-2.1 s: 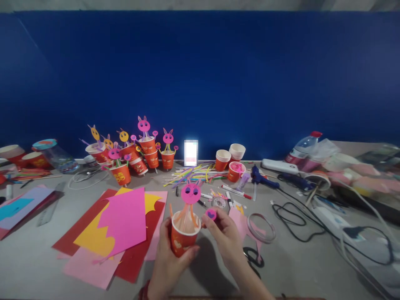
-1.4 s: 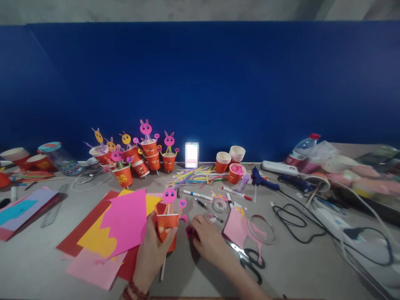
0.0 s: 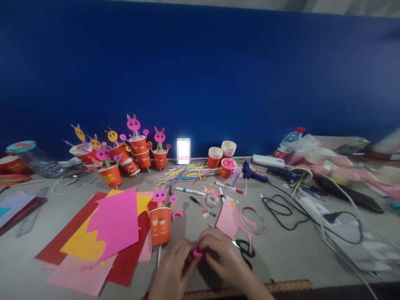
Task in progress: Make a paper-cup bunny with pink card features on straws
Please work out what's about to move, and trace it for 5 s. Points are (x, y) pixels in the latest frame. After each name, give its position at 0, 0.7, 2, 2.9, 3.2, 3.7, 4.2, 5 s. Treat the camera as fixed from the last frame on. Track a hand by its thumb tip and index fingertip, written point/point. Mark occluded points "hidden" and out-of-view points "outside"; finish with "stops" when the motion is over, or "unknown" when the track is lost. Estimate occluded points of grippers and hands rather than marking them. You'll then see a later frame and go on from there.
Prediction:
small pink card circle with blue mark: (198, 253) (199, 246) (203, 244) stops
thin roll of white double-sided tape: (252, 220) (252, 220) (252, 220) (252, 216) (236, 214) (201, 234) (200, 239) (208, 250)
left hand: (196, 255)/(201, 253) (195, 250)/(199, 248) (192, 248)/(199, 245) (198, 249)/(200, 242) (200, 254)/(201, 235) (194, 254)/(198, 254) (199, 261)/(197, 258) (192, 276)/(201, 269)
right hand: (209, 248)/(200, 251) (211, 215)/(207, 218) (231, 229)/(226, 222) (258, 225)/(257, 226) (244, 229)/(241, 230) (211, 250)/(213, 224) (215, 250)/(213, 228) (225, 245)/(218, 263)

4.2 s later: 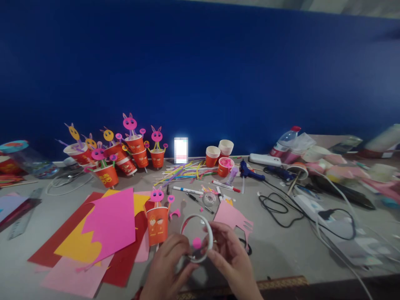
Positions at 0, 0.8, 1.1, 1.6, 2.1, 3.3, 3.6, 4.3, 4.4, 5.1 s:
thin roll of white double-sided tape: (196, 238) (205, 249) (201, 252) (200, 263) (194, 250) (183, 226) (185, 227) (187, 232) (187, 230) (194, 234)
left hand: (196, 260)/(194, 257) (188, 276)/(197, 268) (184, 254)/(190, 243) (198, 274)/(201, 264) (185, 251)/(186, 239) (187, 247)/(194, 237) (190, 245)/(196, 240) (186, 245)/(193, 246) (186, 244)/(192, 250) (188, 251)/(194, 248)
right hand: (211, 249)/(210, 226) (221, 244)/(214, 261) (218, 243)/(207, 266) (212, 257)/(217, 271) (209, 255)/(205, 263) (200, 241)/(198, 245) (201, 240)/(199, 246) (201, 242)/(201, 250) (201, 244)/(201, 251) (228, 243)/(227, 227)

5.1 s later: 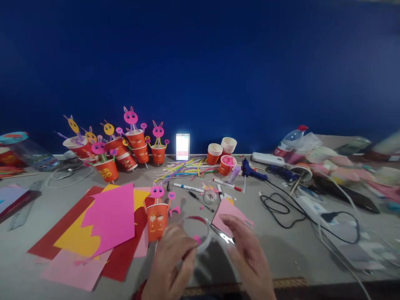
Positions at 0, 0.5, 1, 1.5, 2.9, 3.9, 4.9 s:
thin roll of white double-sided tape: (195, 234) (251, 224) (246, 221) stops
left hand: (187, 251)/(194, 248) (189, 243)/(195, 230) (190, 243)/(198, 244) (193, 237)/(197, 232) (190, 240)/(191, 228) (190, 237)/(191, 249) (185, 245)/(191, 243)
right hand: (229, 244)/(228, 227) (251, 222)/(253, 202) (226, 239)/(221, 226) (206, 244)/(206, 248) (197, 237)/(199, 240) (203, 239)/(200, 228) (199, 242)/(193, 240)

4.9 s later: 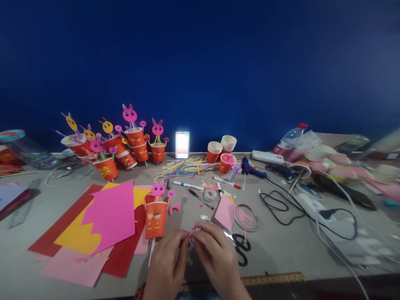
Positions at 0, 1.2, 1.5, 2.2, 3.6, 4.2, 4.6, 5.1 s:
left hand: (185, 242)/(192, 240) (187, 245)/(193, 246) stops
right hand: (199, 238)/(193, 237) (198, 240)/(194, 239) (199, 239)/(193, 240) (200, 238)/(194, 241) (200, 241)/(196, 245) stops

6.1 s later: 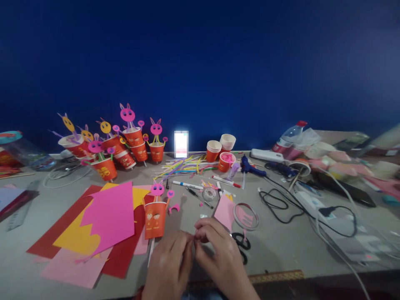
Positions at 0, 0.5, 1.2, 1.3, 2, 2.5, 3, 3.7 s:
left hand: (189, 245)/(195, 246) (189, 245)/(196, 245) (189, 244)/(196, 245) (189, 245)/(196, 245) (189, 245)/(195, 246) (189, 242)/(195, 245) (185, 234)/(185, 248) (189, 241)/(191, 249)
right hand: (202, 240)/(197, 241) (203, 241)/(197, 241) (202, 241)/(196, 242) (202, 240)/(196, 242) (202, 241)/(197, 244) (201, 240)/(197, 244) (216, 228)/(218, 237) (196, 234)/(196, 240)

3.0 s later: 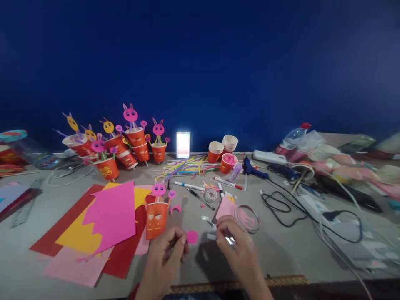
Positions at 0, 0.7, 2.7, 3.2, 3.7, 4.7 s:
red paper-cup bunny with pink face on straws: (157, 220) (157, 220) (176, 221) (186, 231) (182, 228) (193, 251)
small pink card circle with blue mark: (192, 237) (191, 239) (190, 232) (207, 238) (195, 247) (188, 222)
left hand: (186, 236)/(186, 249) (190, 242)/(192, 251) (181, 232)/(167, 203) (172, 231)/(177, 214) (180, 234)/(170, 207) (197, 247)/(185, 212)
right hand: (217, 230)/(219, 239) (197, 236)/(197, 241) (197, 230)/(196, 234) (211, 237)/(208, 242) (203, 246)/(200, 251) (197, 221)/(195, 226)

